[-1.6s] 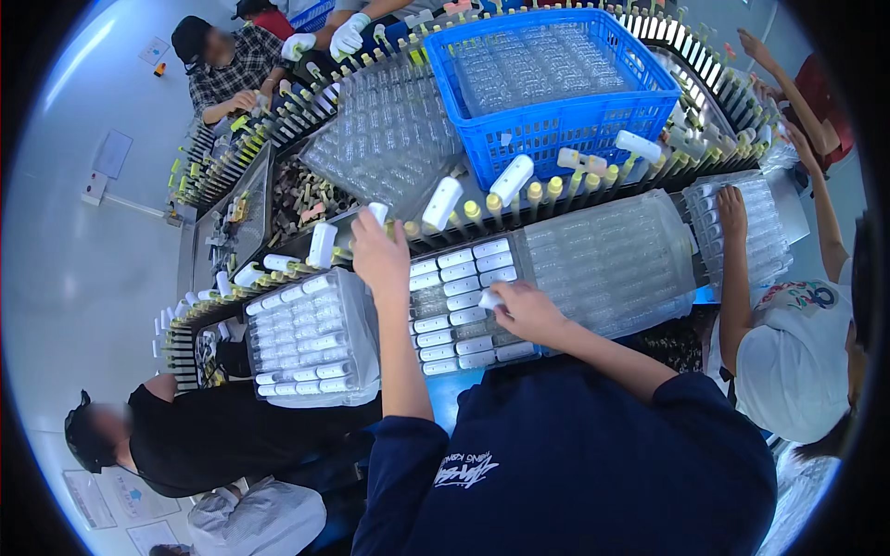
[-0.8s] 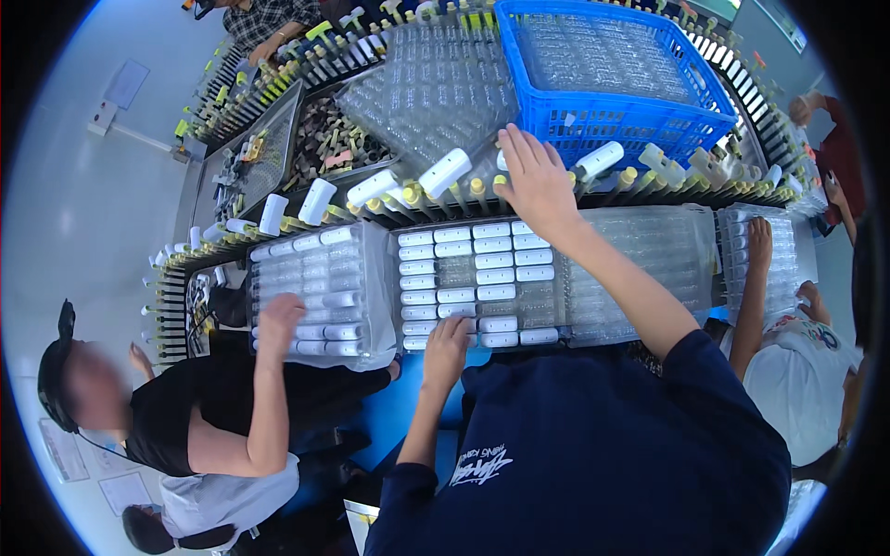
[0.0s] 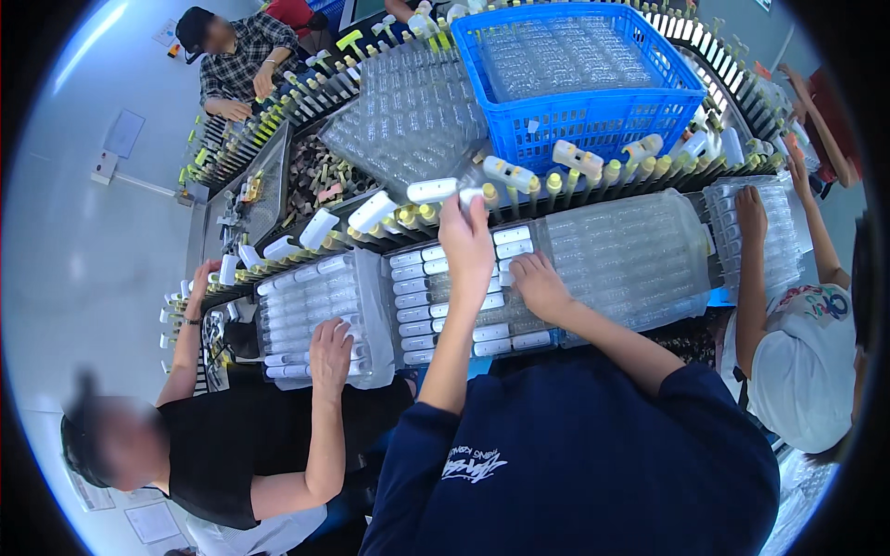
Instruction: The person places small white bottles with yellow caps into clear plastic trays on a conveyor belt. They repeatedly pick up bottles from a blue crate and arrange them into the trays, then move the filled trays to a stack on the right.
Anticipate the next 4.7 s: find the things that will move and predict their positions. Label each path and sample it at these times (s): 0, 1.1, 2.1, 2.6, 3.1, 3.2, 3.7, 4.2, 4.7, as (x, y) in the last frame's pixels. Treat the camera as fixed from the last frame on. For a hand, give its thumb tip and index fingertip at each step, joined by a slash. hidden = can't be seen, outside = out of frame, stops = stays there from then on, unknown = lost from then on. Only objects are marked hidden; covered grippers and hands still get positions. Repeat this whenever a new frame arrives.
white plastic shell: (470, 200) (340, 223) (340, 223) hidden hidden hidden hidden hidden hidden
white plastic shell: (517, 278) (374, 205) (264, 250) stops
white plastic shell: (530, 339) (530, 339) (529, 339) (510, 278) (374, 227) (365, 228) (288, 227) (288, 227) hidden
white plastic shell: (446, 310) hidden (452, 324) (453, 323) (453, 323) (456, 330) (403, 276) (359, 216) (315, 221)
left hand: (477, 196)/(468, 193) (441, 299)/(429, 286) (449, 321)/(448, 306) (451, 341)/(447, 328) (455, 325)/(450, 328) (458, 327)/(450, 328) (410, 280)/(394, 264) (366, 220)/(351, 205) (340, 228)/(308, 209)
right hand: (514, 282)/(512, 268) (410, 210)/(401, 183) (525, 350)/(516, 340) (508, 280)/(506, 265) (383, 216)/(377, 205) (370, 222)/(363, 209) (424, 280)/(409, 245) (533, 282)/(525, 274) (526, 289)/(520, 285)

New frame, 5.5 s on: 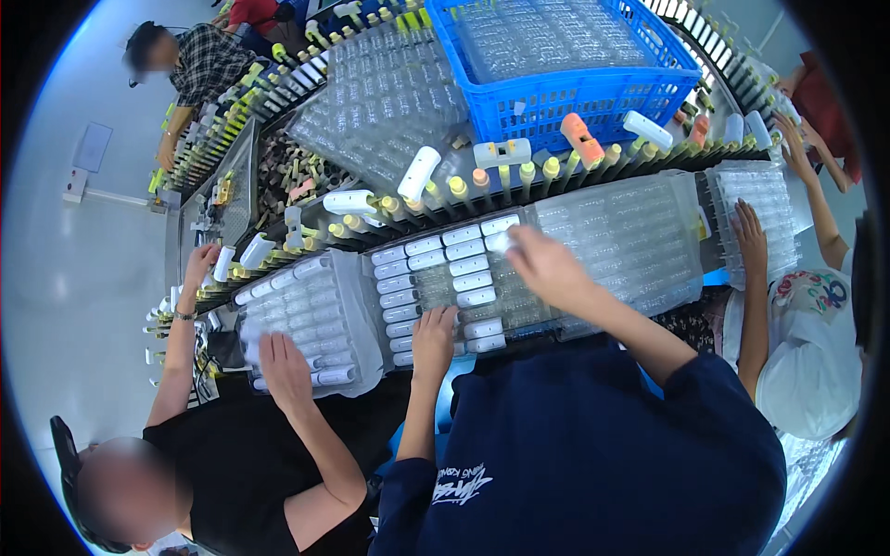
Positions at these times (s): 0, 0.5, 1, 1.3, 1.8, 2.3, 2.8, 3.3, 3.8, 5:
white plastic shell: (501, 242) (576, 131) (640, 149) (526, 137) (429, 164) (360, 207) (360, 207) (360, 207) hidden hidden
white plastic shell: (442, 318) (451, 217) (414, 166) (368, 187) (311, 198) (304, 226) (304, 226) hidden hidden hidden
white plastic shell: (476, 296) (476, 296) (476, 296) (476, 296) (476, 296) (476, 290) (527, 223) (488, 143) hidden (309, 222)
white plastic shell: (427, 260) (427, 260) (427, 260) (427, 260) (427, 260) (427, 260) (430, 255) (422, 253) (462, 134) (360, 198)
left hand: (451, 326)/(452, 309) (455, 222)/(442, 201) (437, 174)/(400, 157) (394, 197)/(355, 173) (334, 207)/(300, 187) (461, 303)/(466, 289) (436, 265)/(436, 250) (418, 263)/(412, 245) (467, 149)/(450, 108) (473, 270)/(469, 255)
right hand: (514, 250)/(513, 230) (587, 139)/(578, 104) (652, 162)/(649, 140) (531, 140)/(536, 119) (425, 196)/(423, 151) (483, 303)/(479, 293) (536, 242)/(539, 223) (488, 158)/(504, 140) (404, 218)/(398, 178) (505, 248)/(498, 236)

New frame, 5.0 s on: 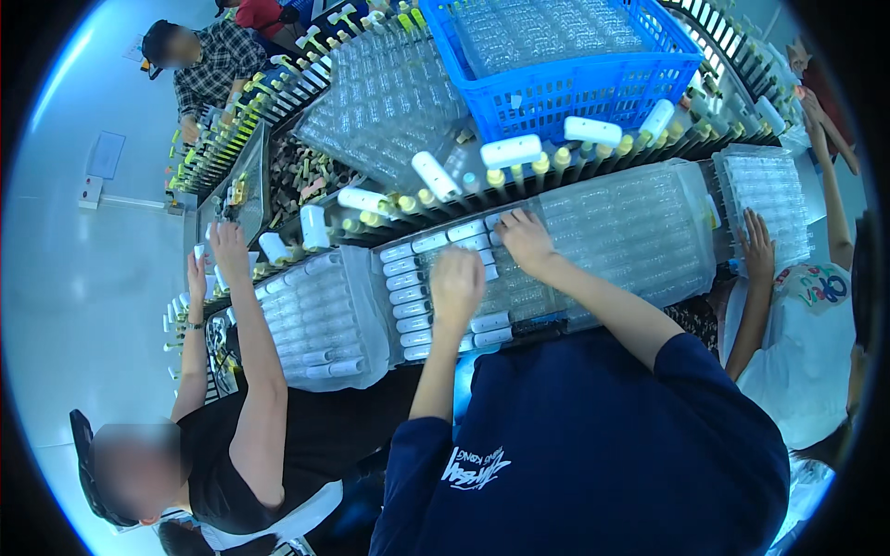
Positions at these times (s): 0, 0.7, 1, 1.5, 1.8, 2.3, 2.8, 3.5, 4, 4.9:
white plastic shell: (506, 235) (526, 235) (592, 190) (467, 155) (426, 171) (362, 200) hidden hidden hidden hidden
white plastic shell: (480, 272) (485, 265) (474, 259) (467, 268) (425, 183) (418, 138) (365, 178) (295, 232) hidden hidden
white plastic shell: (502, 219) (502, 219) (502, 219) (502, 219) (502, 219) (502, 219) (502, 219) (501, 217) (489, 144) (637, 165)
white plastic shell: (430, 242) (430, 242) (430, 242) (430, 242) (430, 242) (430, 242) (430, 242) (432, 236) (422, 240) (322, 216)
left hand: (475, 265)/(470, 250) (480, 283)/(477, 264) (471, 270)/(459, 252) (471, 276)/(451, 259) (432, 193)/(407, 169) (432, 131)/(415, 147) (383, 181)/(352, 175) (444, 245)/(439, 228) (422, 248)/(407, 232) (341, 215)/(313, 208)
right hand: (508, 242)/(501, 230) (533, 239)/(531, 223) (588, 194)/(587, 181) (468, 172)/(470, 148) (431, 212)/(419, 164) (547, 268)/(545, 251) (518, 261)/(515, 249) (491, 226)/(490, 210) (489, 147)/(484, 119) (642, 158)/(644, 142)

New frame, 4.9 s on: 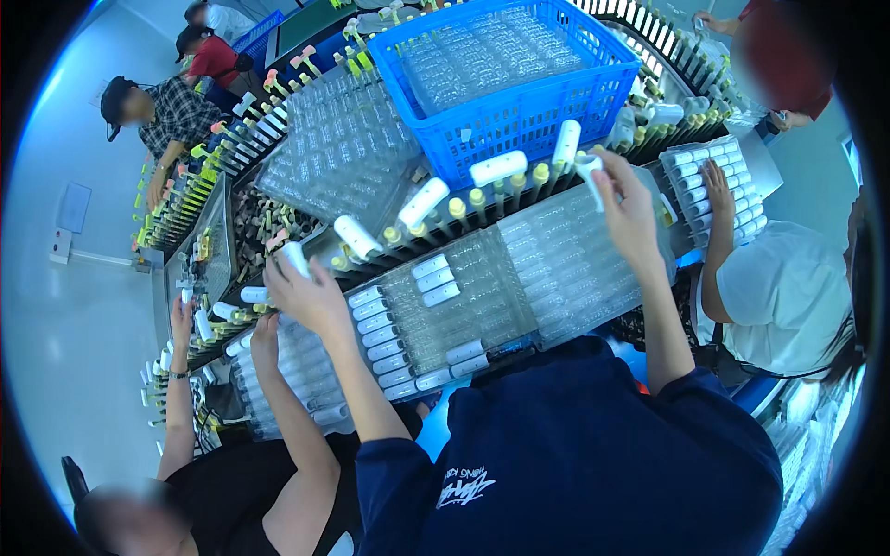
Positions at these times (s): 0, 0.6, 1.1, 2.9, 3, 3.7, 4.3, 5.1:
white plastic shell: (591, 178) (586, 149) (452, 176) hidden hidden hidden hidden hidden
white plastic shell: (470, 366) (470, 366) (470, 366) (470, 366) (470, 366) (426, 376) (282, 272) hidden
white plastic shell: (432, 378) (436, 374) (438, 376) (407, 211) (402, 214) (302, 263) hidden hidden
white plastic shell: (430, 265) (430, 265) (430, 265) (529, 197) (519, 189) (428, 184) (354, 202) (256, 276)
left hand: (312, 258)/(285, 252) (437, 345)/(431, 337) (453, 360)/(447, 349) (416, 240)/(411, 193) (412, 244)/(404, 196) (444, 370)/(435, 358) (353, 262)/(321, 242) (416, 348)/(407, 333)
right hand: (595, 171)/(595, 155) (581, 129)/(580, 132) (449, 185)/(459, 170) (539, 209)/(537, 182) (526, 200)/(525, 174) (421, 175)/(432, 167) (345, 211)/(351, 197) (268, 304)/(243, 283)

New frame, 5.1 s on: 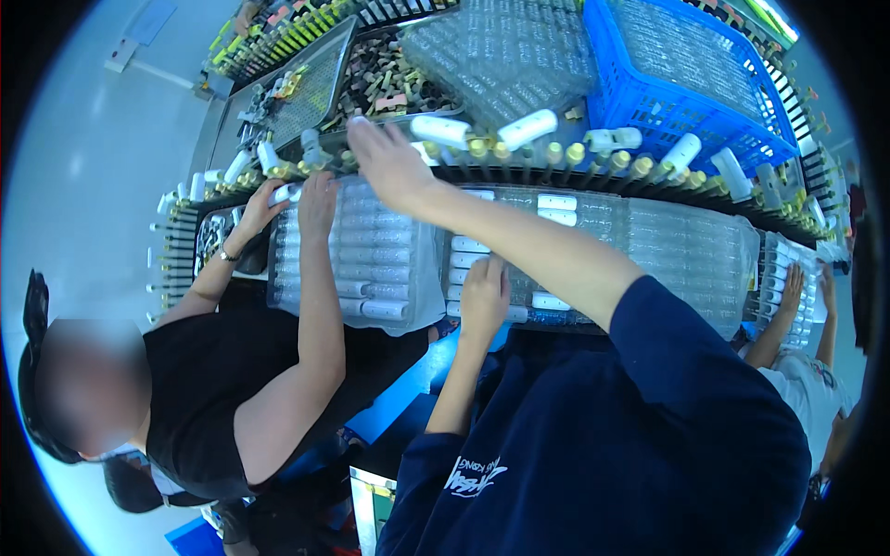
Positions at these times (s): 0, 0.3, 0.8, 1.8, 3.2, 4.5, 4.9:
white plastic shell: (359, 129) (327, 149) hidden hidden hidden hidden hidden
white plastic shell: (552, 227) (551, 230) (532, 221) (741, 253) (612, 130) hidden hidden
white plastic shell: (551, 300) (550, 301) (555, 302) (526, 111) hidden hidden hidden
white plastic shell: (556, 203) (556, 203) (556, 203) (556, 203) (532, 213) (638, 131) (569, 124)
white plastic shell: (468, 315) (468, 315) (468, 315) (468, 315) (468, 315) (712, 254) (738, 151)
left hand: (501, 278)/(499, 258) (540, 304)/(542, 289) (561, 316)/(567, 297) (539, 136)/(519, 103) (546, 222)/(548, 203) (629, 146)/(617, 114) (565, 154)/(548, 110)
right hand: (367, 164)/(350, 128) (519, 218)/(513, 205) (523, 213)/(526, 204) (740, 244)/(735, 237) (565, 199)/(574, 167) (685, 258)/(694, 240) (719, 144)/(731, 129)

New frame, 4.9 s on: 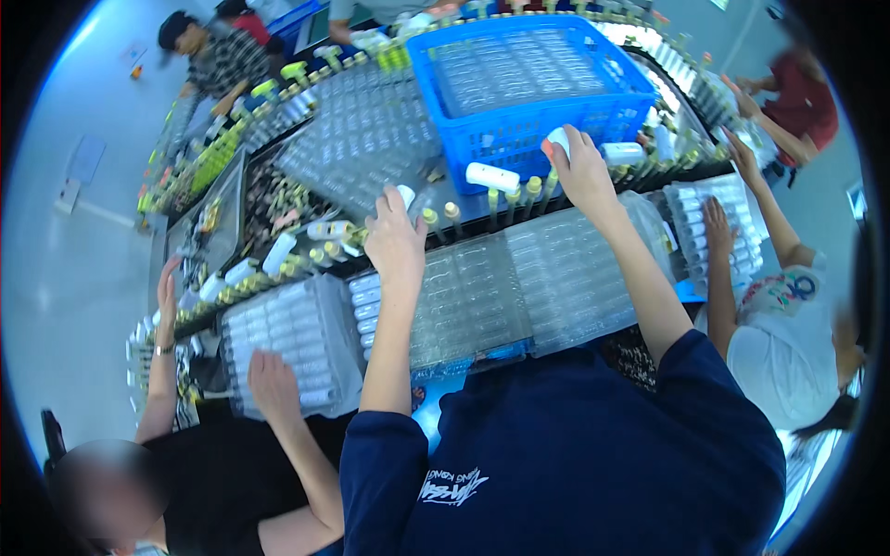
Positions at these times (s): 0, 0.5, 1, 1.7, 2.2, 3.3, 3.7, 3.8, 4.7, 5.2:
stack of clear plastic trays: (587, 275) (587, 275) (587, 275) (587, 275) (587, 275) (657, 287) (709, 513) outside hidden hidden
clear plastic tray: (438, 306) (438, 306) (438, 306) (438, 306) (438, 306) (448, 304) (466, 295) (473, 294) (513, 289) (514, 284)
white plastic shell: (559, 142) (458, 169) (373, 208) (373, 208) (373, 208) hidden hidden hidden hidden hidden
white plastic shell: (386, 378) (383, 379) (381, 368) (392, 359) (448, 191) (381, 203) hidden hidden hidden hidden
white plastic shell: (381, 352) (381, 352) (377, 340) (382, 336) (485, 303) (678, 397) outside outside (539, 232) (468, 164)
left hand: (415, 222)/(385, 192) (409, 358)/(404, 349) (402, 390)/(398, 370) (406, 364)/(380, 344) (448, 207)/(454, 175) (499, 349)/(492, 311) (517, 327)/(512, 290) (522, 323)/(518, 286) (544, 316)/(537, 289) (472, 316)/(465, 303)
right hand: (554, 143)/(565, 121) (466, 180)/(470, 141) (393, 358)/(382, 346) (392, 357)/(382, 339) (498, 307)/(492, 298) (688, 367)/(694, 354) outside outside (546, 236)/(542, 221) (462, 165)/(467, 143)

